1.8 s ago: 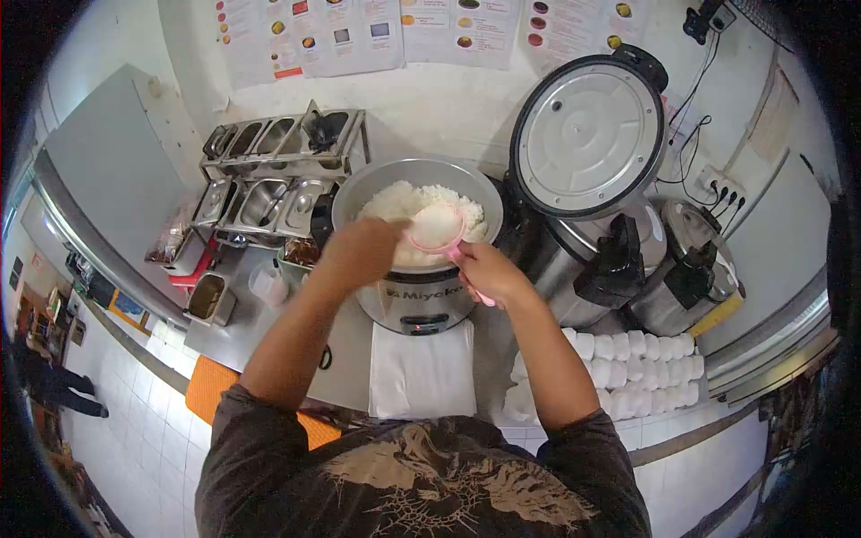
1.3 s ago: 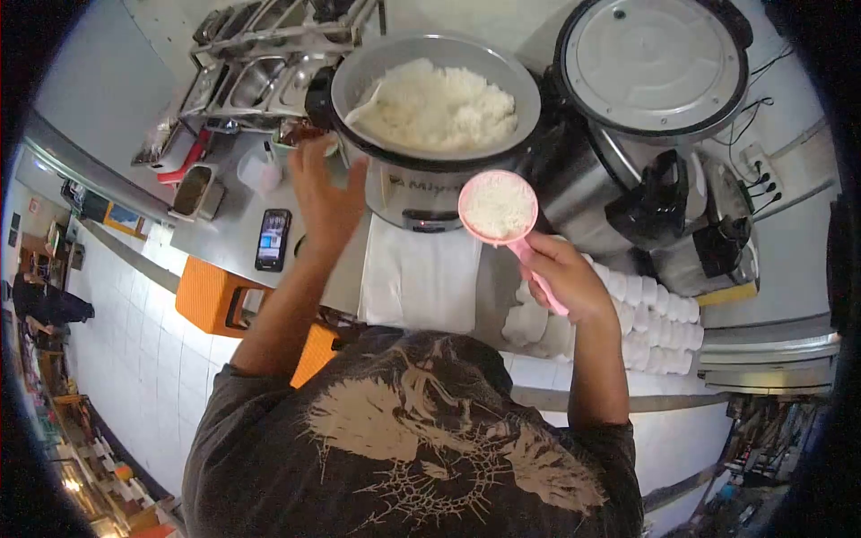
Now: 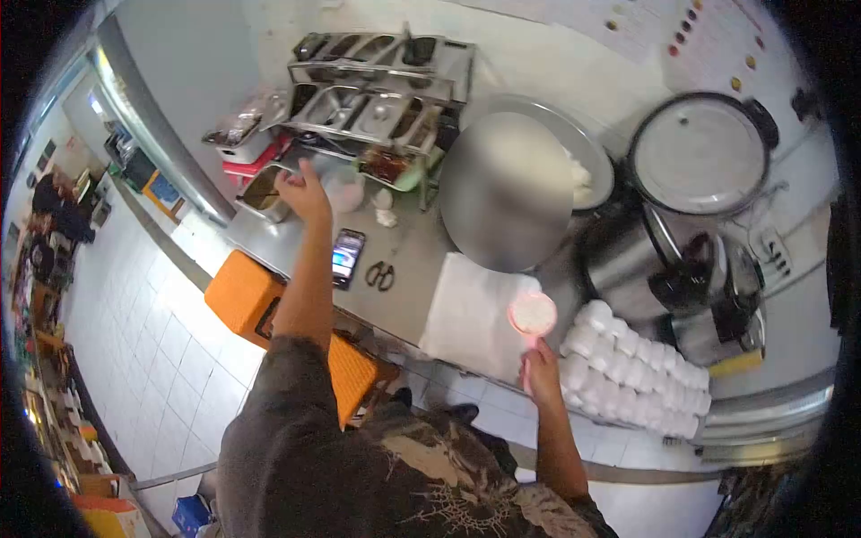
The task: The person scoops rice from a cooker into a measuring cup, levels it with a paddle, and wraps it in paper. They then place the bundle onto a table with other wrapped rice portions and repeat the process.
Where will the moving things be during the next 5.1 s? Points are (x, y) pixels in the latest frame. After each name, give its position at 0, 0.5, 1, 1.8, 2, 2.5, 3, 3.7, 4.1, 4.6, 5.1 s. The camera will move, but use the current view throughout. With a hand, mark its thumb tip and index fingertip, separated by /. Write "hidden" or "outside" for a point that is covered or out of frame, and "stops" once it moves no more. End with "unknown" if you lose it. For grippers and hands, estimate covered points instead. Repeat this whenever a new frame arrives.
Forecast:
pink measuring cup: (531, 319) (494, 312) (500, 296) (481, 305) stops
molded portion of white rice: (531, 313) (494, 308) (498, 292) (486, 299) hidden hidden hidden hidden hidden hidden hidden
left hand: (307, 163)/(296, 170) (354, 124)/(338, 123) (355, 132)/(339, 127) (309, 447)/(308, 449) (320, 496)/(320, 498) (289, 394)/(289, 393) (228, 174)/(230, 173) (267, 115)/(270, 116) stops
right hand: (531, 349)/(523, 342) (492, 345)/(492, 332) (497, 329)/(511, 313) (508, 312)/(525, 298) (472, 284)/(482, 268) (419, 230)/(426, 214) (423, 119)/(437, 103) (396, 145)/(398, 136) (400, 146)/(403, 139) stops

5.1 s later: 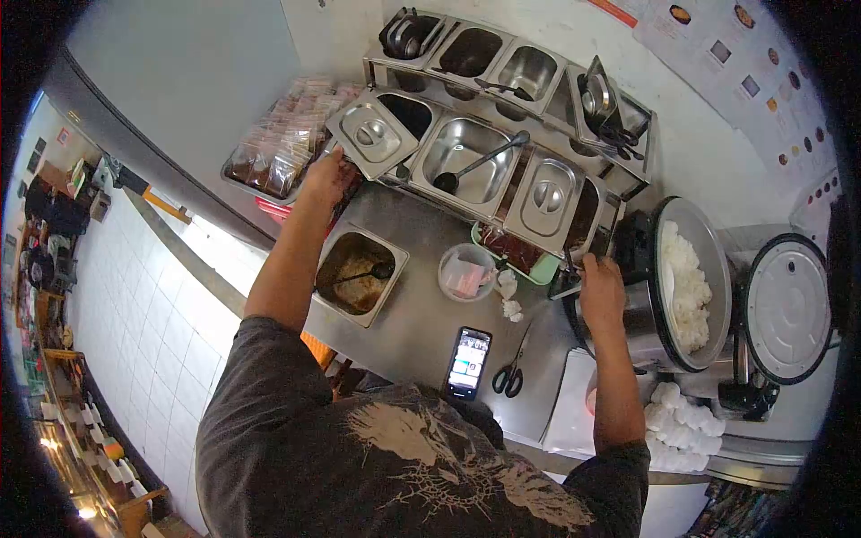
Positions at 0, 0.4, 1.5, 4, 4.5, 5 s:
steel condiment rack with pans: (503, 143) (498, 144) (504, 139) (519, 151) stops
left hand: (338, 147)/(343, 151) (340, 142)/(343, 148) (351, 161)/(355, 160) unknown
right hand: (587, 273)/(589, 267) (589, 272)/(589, 266) (595, 274)/(594, 262) (739, 366)/(760, 364) (689, 340)/(707, 341) (688, 334)/(711, 331)

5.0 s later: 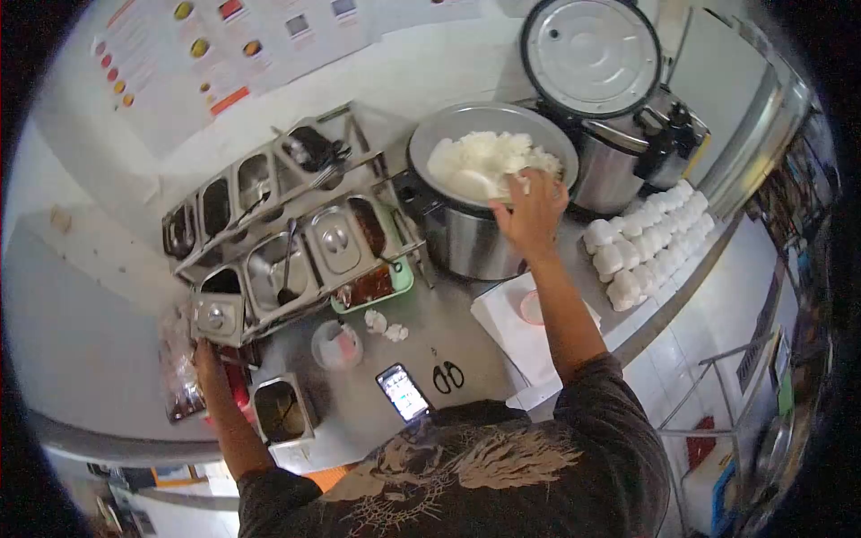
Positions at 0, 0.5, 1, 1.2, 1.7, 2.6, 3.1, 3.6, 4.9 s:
yellow cling film roll: (697, 155) (697, 155) (697, 155) (697, 155) (697, 155) (697, 155) (697, 155) (700, 147) (722, 170)
left hand: (199, 332)/(208, 329) (191, 342)/(207, 335) (178, 364)/(184, 366) (229, 376)/(242, 384) (721, 424)/(725, 420) (798, 258)/(798, 255) (708, 148)/(713, 125) (704, 150)/(704, 129) (681, 116)/(678, 107)
right hand: (494, 205)/(510, 177) (558, 238)/(578, 215) (629, 328)/(640, 314) (659, 338)/(661, 331) (659, 434)/(663, 428) (734, 357)/(734, 360) (741, 216)/(739, 204) (711, 149)/(711, 140) (736, 173)/(735, 163)

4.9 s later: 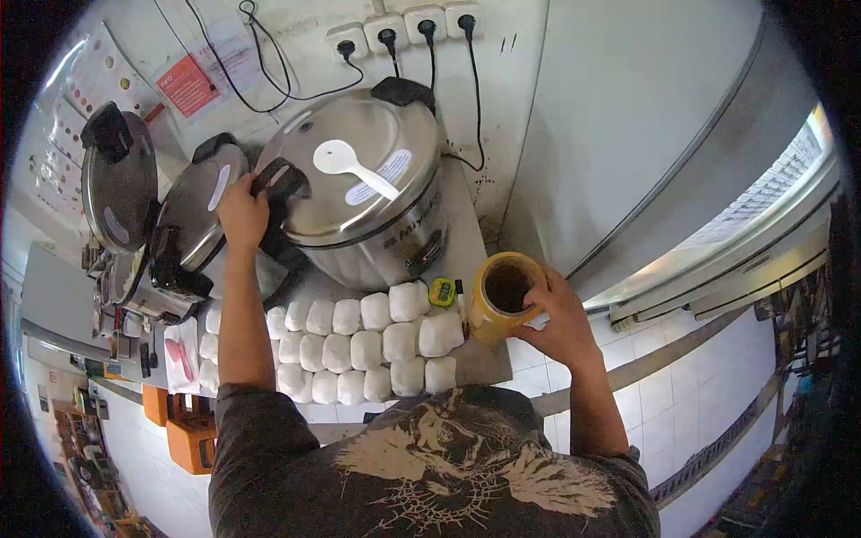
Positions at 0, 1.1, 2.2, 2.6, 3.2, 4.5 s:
yellow cling film roll: (502, 299) (499, 302) (496, 305) (499, 305) (495, 311) (493, 318)
left hand: (261, 191)/(252, 175) (166, 252)/(154, 253) (154, 242)/(152, 236) (161, 232)/(157, 222) (169, 267)/(151, 256) (116, 299)/(123, 290)
right hand: (513, 332)/(530, 305) (512, 330)/(527, 305) (505, 332)/(522, 304) (513, 331)/(526, 304) (500, 338)/(523, 307) (502, 317)/(554, 289)

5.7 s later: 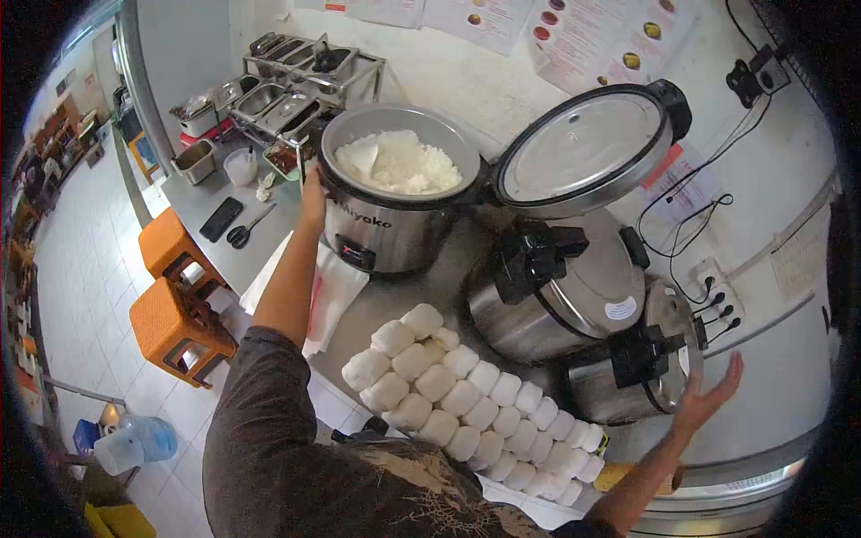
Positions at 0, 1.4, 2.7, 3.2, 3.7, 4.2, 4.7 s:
pink measuring cup: (315, 289) (315, 289) (296, 283) (352, 292) (433, 347) stops
white wrapping paper sheet: (320, 293) (320, 293) (320, 293) (320, 293) (283, 277) (291, 279) (291, 299)
left hand: (307, 167)/(326, 163) (260, 483)/(259, 483) (253, 309)/(265, 301) (252, 296)/(261, 291) (258, 285)/(263, 283) (255, 291)/(262, 288) (266, 287)/(268, 290)
right hand: (698, 369)/(735, 357) (409, 471)/(412, 462) (304, 312)/(310, 287) (331, 328)/(340, 307) (394, 369)/(430, 368) (316, 313)/(332, 306) (325, 322)/(334, 327)

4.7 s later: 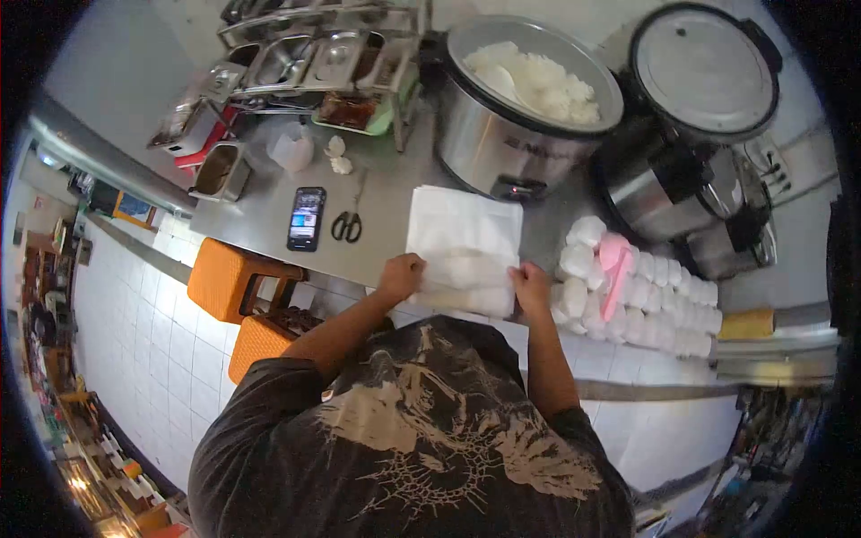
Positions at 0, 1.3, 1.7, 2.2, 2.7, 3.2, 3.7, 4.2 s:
white wrapping paper sheet: (463, 266) (467, 248) (463, 250) (460, 258) (457, 259) (452, 273) stops
molded portion of white rice: (461, 266) hidden hidden hidden hidden (474, 268) (476, 267) (484, 272)
left hand: (425, 267)/(422, 269) (431, 215)/(430, 207) (431, 222)/(428, 211) (427, 255)/(433, 253) (462, 302)/(470, 269) (445, 299)/(446, 270) (449, 261)/(445, 257) (445, 287)/(452, 276)
right hand: (510, 273)/(517, 274) (457, 307)/(468, 263) (463, 301)/(464, 273) (485, 252)/(478, 240) (479, 285)/(479, 262) (474, 300)/(489, 265) (487, 258)/(489, 255) (493, 288)/(493, 274)

